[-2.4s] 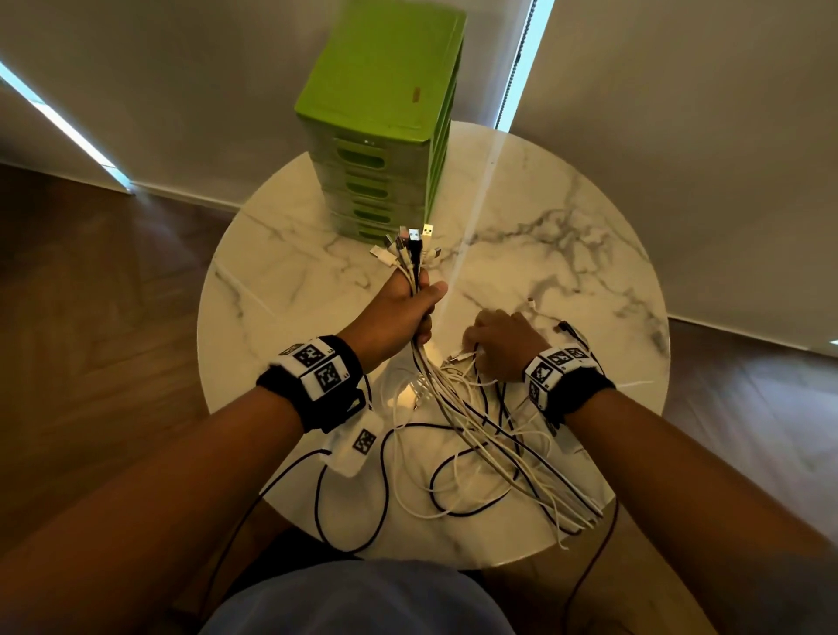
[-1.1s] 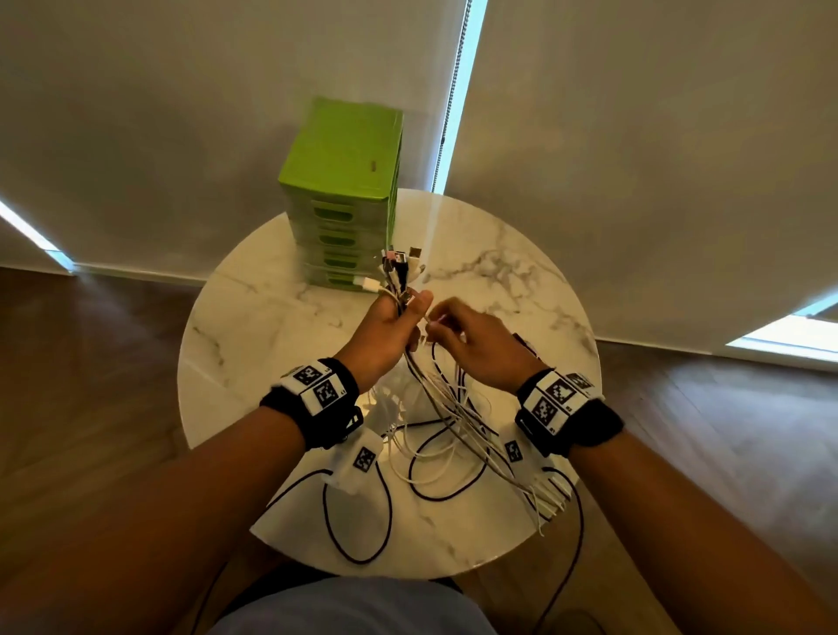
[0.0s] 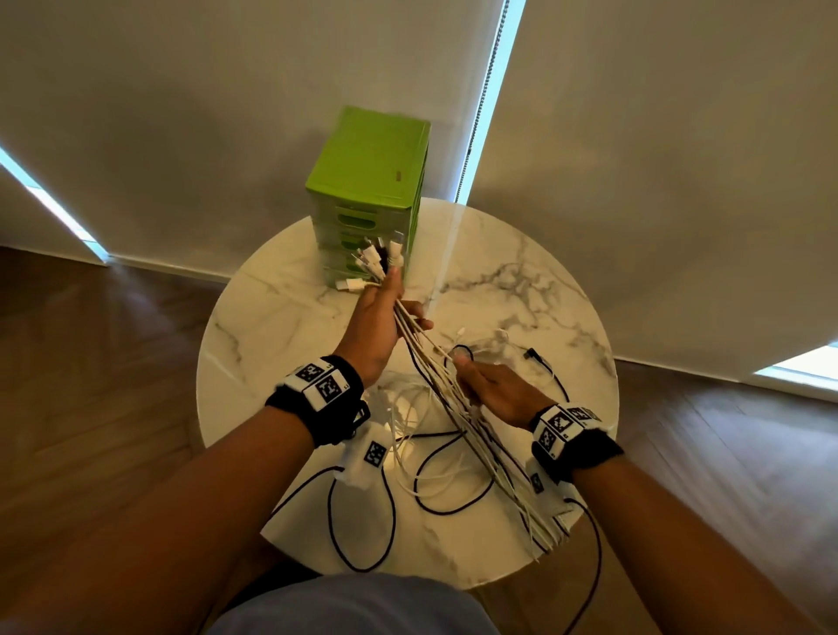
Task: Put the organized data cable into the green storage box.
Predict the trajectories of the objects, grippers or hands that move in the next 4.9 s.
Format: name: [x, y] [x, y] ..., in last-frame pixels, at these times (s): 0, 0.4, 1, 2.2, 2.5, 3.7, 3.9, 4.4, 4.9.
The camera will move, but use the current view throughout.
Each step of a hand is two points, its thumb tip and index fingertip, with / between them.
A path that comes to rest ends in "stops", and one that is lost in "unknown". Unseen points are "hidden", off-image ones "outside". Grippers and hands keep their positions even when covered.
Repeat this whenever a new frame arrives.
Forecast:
bundle of white and black data cables: [412, 334] [388, 346] [398, 342] [387, 348] [355, 332] [379, 362] [372, 362] [370, 366] [360, 369]
white data cable: [445, 356] [454, 370] [427, 354] [435, 354] [434, 330] [429, 335] [437, 338] [453, 328] [445, 347]
left hand: [394, 269]/[408, 287] [388, 258]/[391, 286] [379, 259]/[395, 288] [392, 264]/[393, 293] [348, 246]/[348, 266] [410, 276]/[415, 293] [397, 275]/[396, 293] [410, 284]/[417, 277] [396, 283]/[400, 280]
right hand: [457, 354]/[469, 398] [469, 318]/[479, 345] [422, 360]/[438, 394] [432, 371]/[441, 385] [454, 346]/[454, 361] [419, 335]/[423, 347] [427, 342]/[440, 356] [467, 322]/[467, 334] [465, 324]/[478, 328]

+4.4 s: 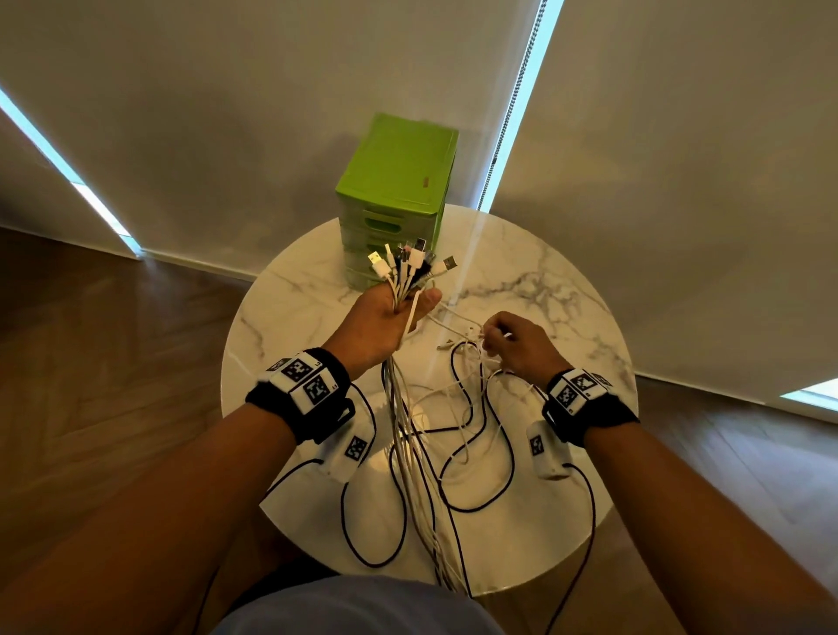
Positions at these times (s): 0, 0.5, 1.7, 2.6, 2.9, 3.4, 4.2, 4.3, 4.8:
bundle of white and black data cables: [392, 367] [382, 369] [502, 407] [566, 487] [561, 488] [552, 467] [532, 426] [537, 432] [584, 437]
white data cable: [474, 334] [465, 352] [623, 391] [589, 557] [585, 536] [611, 540] [634, 612] [611, 526] hidden
left hand: [434, 288]/[441, 282] [420, 287]/[424, 284] [567, 321]/[560, 347] [639, 433]/[629, 441] [641, 430]/[631, 442] [617, 391]/[610, 425] [570, 339]/[567, 371] [580, 345]/[575, 375] [639, 401]/[609, 410]
right hand: [487, 329]/[486, 340] [485, 330]/[498, 335] [634, 434]/[637, 421] [595, 552]/[614, 499] [593, 485]/[598, 477] [617, 532]/[641, 476] [642, 507]/[636, 519] [630, 546]/[640, 529] [571, 422]/[566, 399]

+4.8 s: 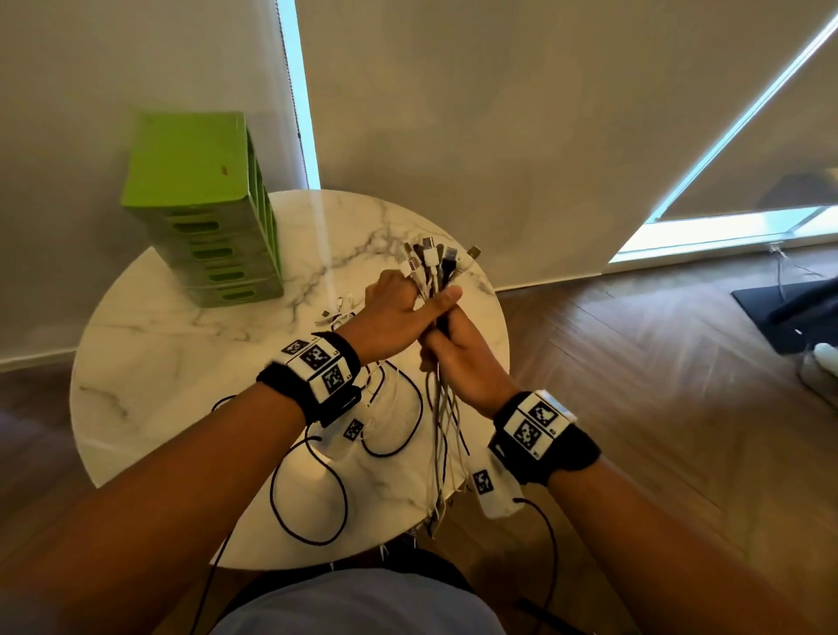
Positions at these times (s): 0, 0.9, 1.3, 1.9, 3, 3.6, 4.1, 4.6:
bundle of white and black data cables: [437, 334] [538, 349] [647, 310] [504, 303] [310, 315] [306, 322] [298, 331] [293, 340]
white data cable: hidden hidden [340, 344] [340, 344] [340, 344] [340, 344] [341, 321] [325, 305]
left hand: [461, 285]/[449, 305] [533, 380]/[503, 276] [566, 368]/[552, 363] [526, 258]/[541, 280] [305, 239]/[289, 246] [311, 267]/[302, 276] [302, 278]/[292, 289] [293, 287]/[285, 295]
right hand: [425, 327]/[414, 311] [524, 342]/[523, 363] [628, 310]/[646, 324] [485, 332]/[487, 329] [375, 409]/[399, 409] [353, 305]/[359, 311] [337, 301]/[336, 302] [316, 272]/[316, 273]

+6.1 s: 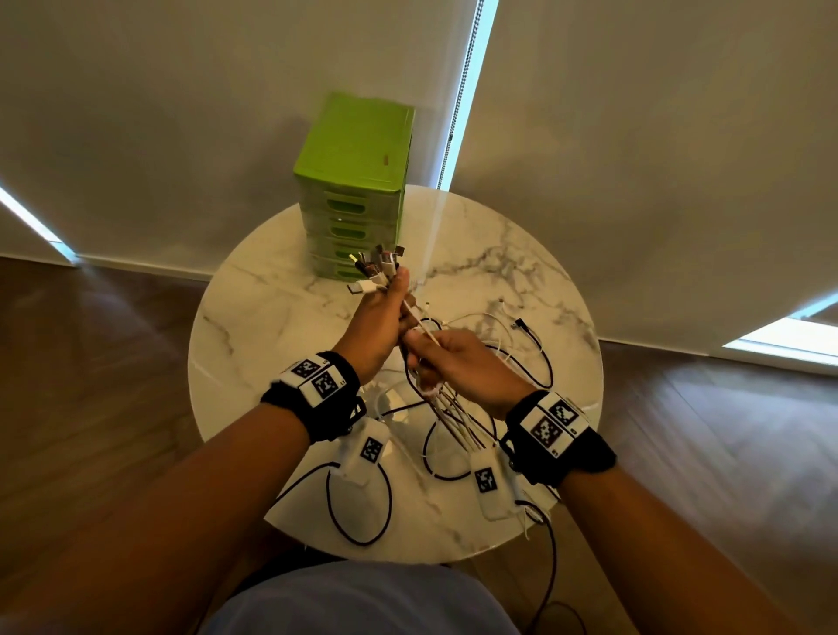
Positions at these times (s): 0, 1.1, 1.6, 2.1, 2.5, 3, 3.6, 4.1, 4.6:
bundle of white and black data cables: [411, 340] [410, 350] [373, 333] [400, 354] [371, 326] [387, 366] [430, 366] [511, 405] [526, 427]
white data cable: [427, 334] [427, 346] [453, 363] [425, 351] [438, 367] [430, 315] [489, 349] [610, 416] [546, 482]
left hand: [406, 267]/[409, 314] [406, 263]/[431, 297] [360, 236]/[368, 258] [410, 265]/[418, 312] [346, 245]/[351, 257] [427, 266]/[423, 307] [472, 268]/[452, 308] [568, 322]/[561, 352] [567, 348]/[563, 378]
right hand: [412, 326]/[412, 364] [416, 289]/[397, 311] [467, 366]/[488, 400] [419, 272]/[415, 328] [452, 373]/[474, 412] [436, 296]/[440, 334] [511, 360]/[507, 368] [605, 429]/[593, 438] [533, 445]/[531, 424]

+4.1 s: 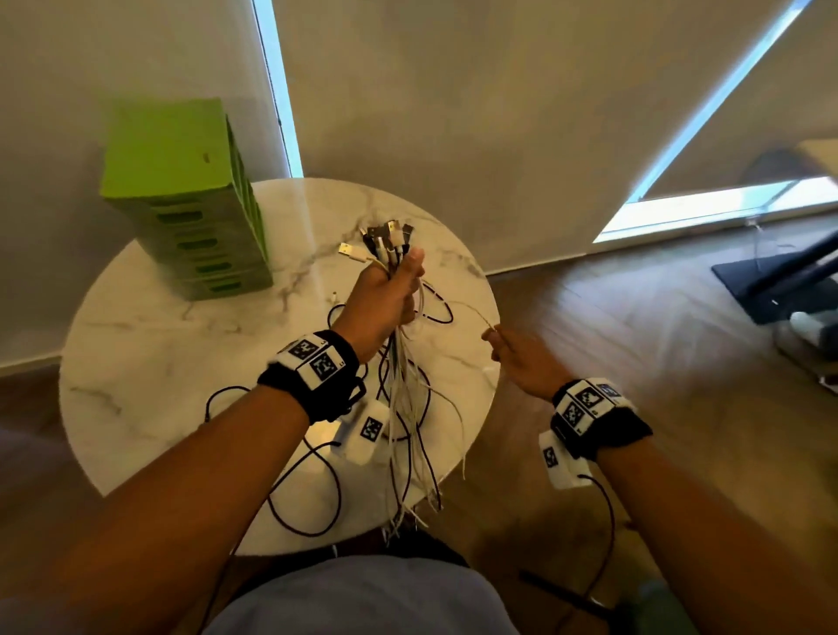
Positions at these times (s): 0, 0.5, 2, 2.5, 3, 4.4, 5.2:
bundle of white and black data cables: [395, 340] [416, 355] [379, 326] [426, 329] [538, 339] [361, 277] [292, 333]
white data cable: [482, 318] [447, 392] hidden hidden hidden hidden hidden
thin white data cable: hidden hidden hidden hidden [395, 325] [395, 325] [337, 279]
left hand: [416, 250]/[419, 278] [426, 274]/[429, 300] [386, 253]/[409, 283] [464, 301]/[442, 299] [528, 408]/[508, 402] [355, 221]/[337, 230] [291, 267]/[270, 280]
right hand: [490, 333]/[486, 345] [431, 368]/[425, 352] [374, 359]/[366, 313] [409, 329]/[403, 331] [527, 319]/[543, 339] [435, 332]/[443, 313] [346, 334]/[352, 333]

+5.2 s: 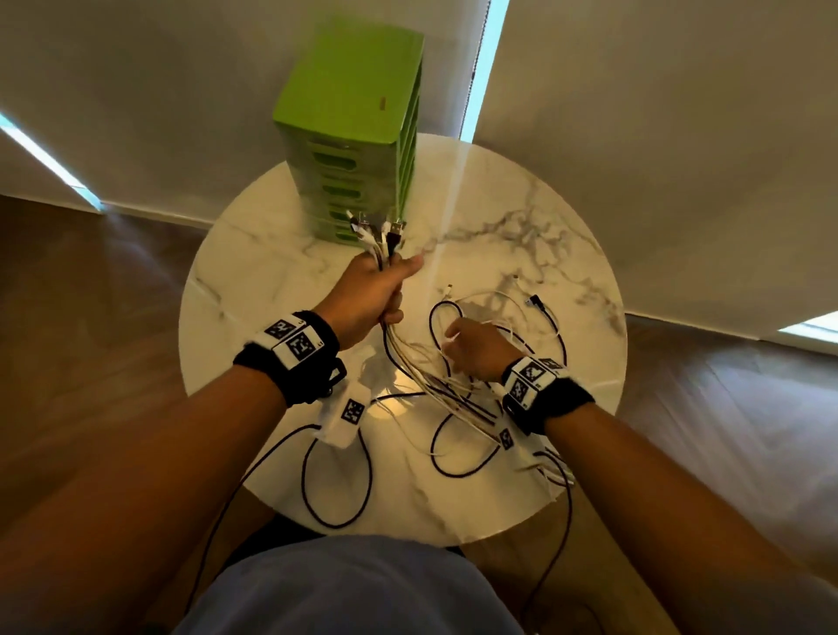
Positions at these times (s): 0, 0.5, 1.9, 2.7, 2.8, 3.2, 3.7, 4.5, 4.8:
bundle of white and black data cables: [390, 334] [376, 349] [345, 320] [374, 328] [356, 312] [329, 311] [349, 343] [354, 324] [323, 308]
thin white data cable: [465, 343] [444, 293] [286, 484] [133, 499] [185, 490] [258, 410] [100, 369] [290, 349] [300, 348]
black data cable: [439, 393] [439, 393] [439, 393] [439, 393] [439, 393] [461, 396] [411, 360] [444, 359] [458, 362]
left hand: [419, 261]/[392, 270] [397, 298]/[370, 293] [320, 198]/[332, 244] [357, 223]/[371, 262] [334, 207]/[346, 247] [316, 194]/[319, 230] [377, 222]/[387, 275] [349, 238]/[358, 251] [311, 217]/[311, 226]
right hand: [444, 344]/[450, 343] [472, 286]/[471, 291] [460, 351]/[481, 381] [408, 322]/[420, 369] [428, 343]/[447, 387] [470, 308]/[477, 341] [392, 240]/[385, 279] [439, 323]/[440, 345] [466, 323]/[467, 348]

